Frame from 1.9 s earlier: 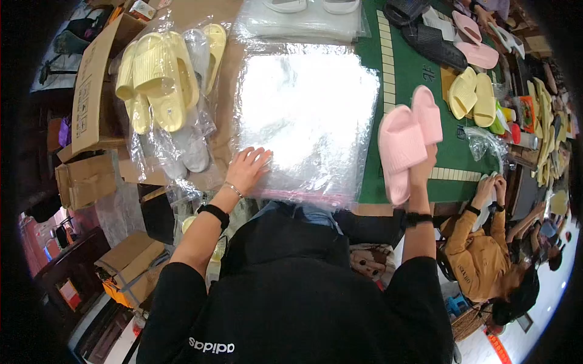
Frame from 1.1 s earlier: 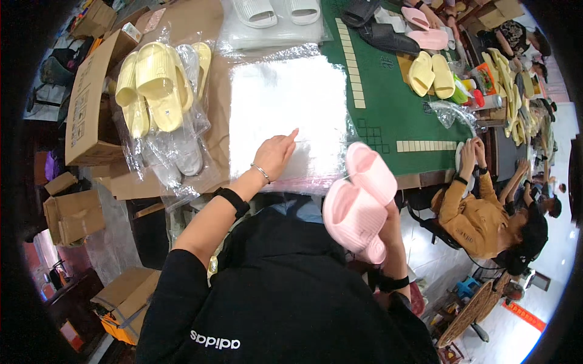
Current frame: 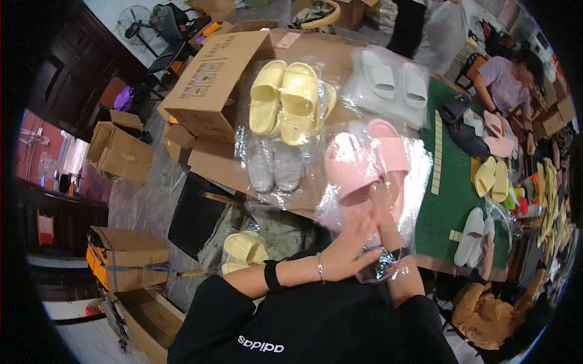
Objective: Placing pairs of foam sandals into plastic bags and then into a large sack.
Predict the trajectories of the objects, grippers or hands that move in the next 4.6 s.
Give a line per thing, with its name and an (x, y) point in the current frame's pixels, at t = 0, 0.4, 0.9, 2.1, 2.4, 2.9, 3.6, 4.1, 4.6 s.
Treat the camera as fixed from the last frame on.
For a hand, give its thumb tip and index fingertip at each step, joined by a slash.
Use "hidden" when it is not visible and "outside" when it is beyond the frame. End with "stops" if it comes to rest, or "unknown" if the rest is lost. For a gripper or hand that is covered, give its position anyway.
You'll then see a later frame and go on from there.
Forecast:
pair of pink foam sandals: (368, 168) (268, 133) (265, 152) (279, 160) (285, 160) (264, 176) (289, 168) stops
pair of light grey foam sandals: (474, 237) (474, 237) (474, 237) (476, 228) (479, 228) (443, 223) (441, 232) (426, 258) (419, 269)
clear plastic bag: (369, 182) (270, 147) (267, 158) (276, 169) (282, 168) (263, 179) (286, 171) stops
left hand: (375, 251)/(378, 216) (302, 172)/(278, 146) (306, 181)/(283, 158) (309, 183)/(302, 161) (305, 182)/(287, 167) (253, 182)/(233, 192) (286, 194)/(264, 184) (357, 221)/(367, 209) (374, 202)/(372, 201)
right hand: (377, 179)/(378, 173) (301, 223)/(296, 208) (400, 230)/(403, 222) (475, 241)/(477, 237) (478, 234)/(479, 238) (431, 238)/(440, 230) (440, 240)/(446, 234) (422, 268)/(428, 261) (411, 282)/(415, 273)

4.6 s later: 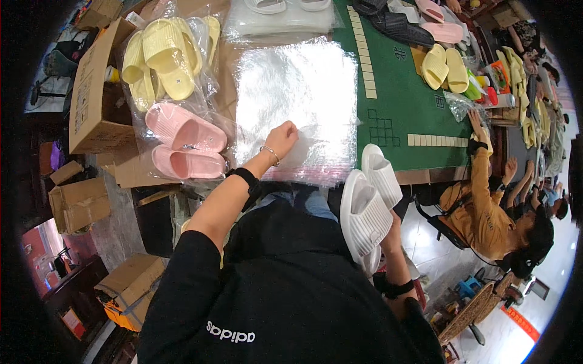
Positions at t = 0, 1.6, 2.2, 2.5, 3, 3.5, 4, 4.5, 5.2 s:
pair of light grey foam sandals: (371, 205) (373, 177) (324, 101) (301, 84) (310, 87) (285, 61) (153, 87) (155, 86) (157, 100)
clear plastic bag: (296, 111) (364, 151) (333, 123) (306, 102) (313, 104) (294, 78) (162, 97) (160, 92) (160, 103)
left hand: (296, 134)/(295, 133) (349, 169)/(359, 150) (364, 208)/(378, 187) (312, 152)/(296, 128) (299, 130)/(292, 129) (287, 133)/(277, 116) (175, 134)/(160, 135) (174, 137)/(170, 130) (186, 157)/(189, 153)
right hand: (372, 215)/(374, 202) (368, 184)/(369, 171) (329, 115)/(334, 109) (317, 143)/(322, 119) (366, 150)/(360, 150) (335, 124)/(336, 106) (274, 143)/(270, 117) (331, 136)/(331, 128) (423, 109)/(425, 107)

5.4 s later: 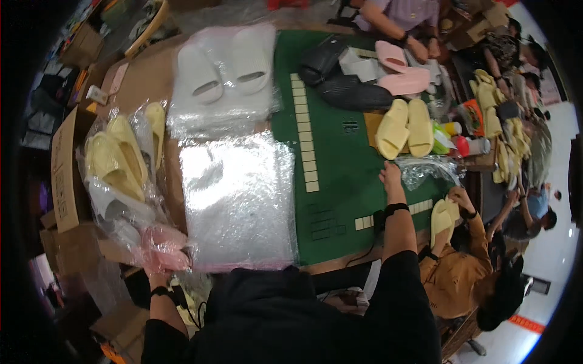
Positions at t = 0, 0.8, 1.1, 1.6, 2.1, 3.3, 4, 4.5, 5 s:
pair of yellow foam sandals: (405, 128) (389, 139) (372, 181) (337, 207) (338, 198) (332, 253) (317, 302) (286, 293) (297, 264)
clear plastic bag: (239, 200) (239, 200) (239, 200) (239, 200) (239, 200) (239, 200) (250, 198) (254, 209) (263, 224)
left hand: (156, 254)/(157, 252) (160, 260)/(165, 257) (160, 255)/(164, 252) (153, 256)/(158, 252) (181, 268)/(168, 256) (241, 236)/(244, 229) (255, 244)/(255, 221) (254, 237)/(258, 222) (255, 248)/(259, 230)
right hand: (387, 161)/(387, 162) (407, 166)/(406, 159) (428, 188)/(424, 181) (366, 204)/(380, 197) (333, 195)/(358, 194) (334, 258)/(345, 248) (311, 307)/(319, 293) (286, 298)/(287, 281) (298, 266)/(296, 250)

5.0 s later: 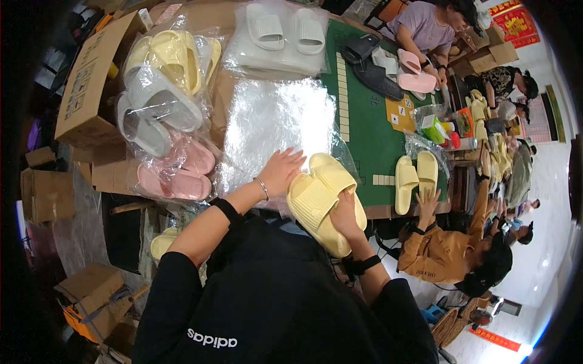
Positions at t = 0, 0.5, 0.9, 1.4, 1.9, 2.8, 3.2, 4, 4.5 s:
pair of light grey foam sandals: (157, 109) (157, 109) (157, 109) (157, 109) (157, 109) (157, 109) (157, 109) (157, 109) (162, 81)
pair of yellow foam sandals: (326, 202) (321, 144) (285, 130) (280, 133) (285, 134) (243, 122) (162, 223) (148, 159) (165, 127)
clear plastic bag: (159, 113) (159, 113) (159, 113) (159, 113) (159, 113) (159, 113) (159, 113) (159, 113) (164, 83)
clear plastic bag: (305, 155) (318, 154) (286, 145) (282, 145) (287, 145) (240, 128) (166, 226) (153, 163) (172, 133)
left hand: (300, 171)/(304, 156) (340, 223)/(353, 205) (289, 190)/(277, 163) (265, 162)/(255, 166) (279, 163)/(274, 164) (225, 182)/(223, 163) (178, 218)/(179, 209) (159, 178)/(164, 170) (165, 161)/(157, 166)
right hand: (329, 202)/(330, 185) (323, 146)/(330, 143) (285, 168)/(293, 148) (326, 170)/(342, 162) (322, 165)/(329, 165) (280, 166)/(284, 151) (194, 221)/(185, 208) (175, 141)/(177, 126) (187, 120)/(186, 98)

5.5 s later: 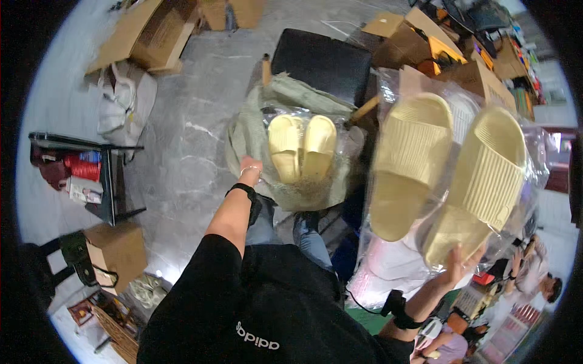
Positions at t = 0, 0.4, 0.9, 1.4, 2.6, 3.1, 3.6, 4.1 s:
pair of light grey foam sandals: (460, 123) (367, 120) (287, 126) (277, 135) stops
pair of yellow foam sandals: (446, 177) (298, 133) (265, 152) (246, 154) stops
bagged pair of yellow sandals: (481, 186) (481, 186) (481, 186) (481, 186) (475, 176) (496, 189) (402, 189) (385, 191)
clear plastic bag: (460, 126) (366, 123) (286, 129) (277, 136) stops
clear plastic bag: (442, 187) (302, 149) (266, 166) (248, 159) stops
large green woven sack: (291, 146) (221, 154) (283, 143) (290, 156) stops
left hand: (262, 162)/(254, 159) (219, 161)/(229, 158) (243, 169)/(241, 161) (237, 167)/(235, 161) (233, 175)/(226, 169) (242, 176)/(235, 169) (246, 180)/(236, 174) (247, 198)/(240, 195)
right hand: (457, 246)/(481, 234) (327, 170)/(338, 154) (274, 166)/(281, 148) (431, 191)/(448, 192) (458, 193)/(466, 209) (492, 212)/(493, 215) (427, 204)/(429, 200) (406, 200)/(423, 200)

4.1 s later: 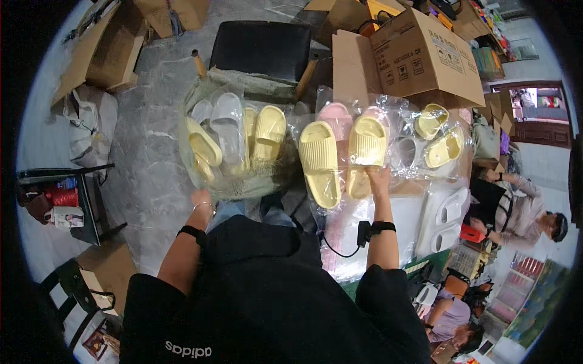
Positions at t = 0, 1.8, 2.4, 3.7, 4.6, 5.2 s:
pair of pink foam sandals: (353, 120) (280, 99) (257, 141) (241, 167) hidden hidden
bagged pair of yellow sandals: (343, 159) (273, 162) (261, 179) (256, 190) hidden hidden
bagged pair of yellow sandals: (438, 136) (438, 136) (438, 136) (440, 139) (260, 143) (249, 156)
clear plastic bag: (353, 116) (283, 98) (259, 143) (241, 167) hidden hidden
large green woven sack: (241, 138) (214, 134) (237, 146) (257, 144) (255, 150) (258, 151)
left hand: (207, 187)/(202, 186) (272, 211)/(277, 204) (245, 232)/(250, 228) (274, 224)/(269, 224) (277, 239)/(278, 231) (250, 223)/(249, 216)
right hand: (366, 165)/(387, 164) (316, 155)/(315, 142) (289, 164)/(295, 150) (433, 159)/(430, 162) (313, 183)/(299, 165) (298, 196)/(316, 193)

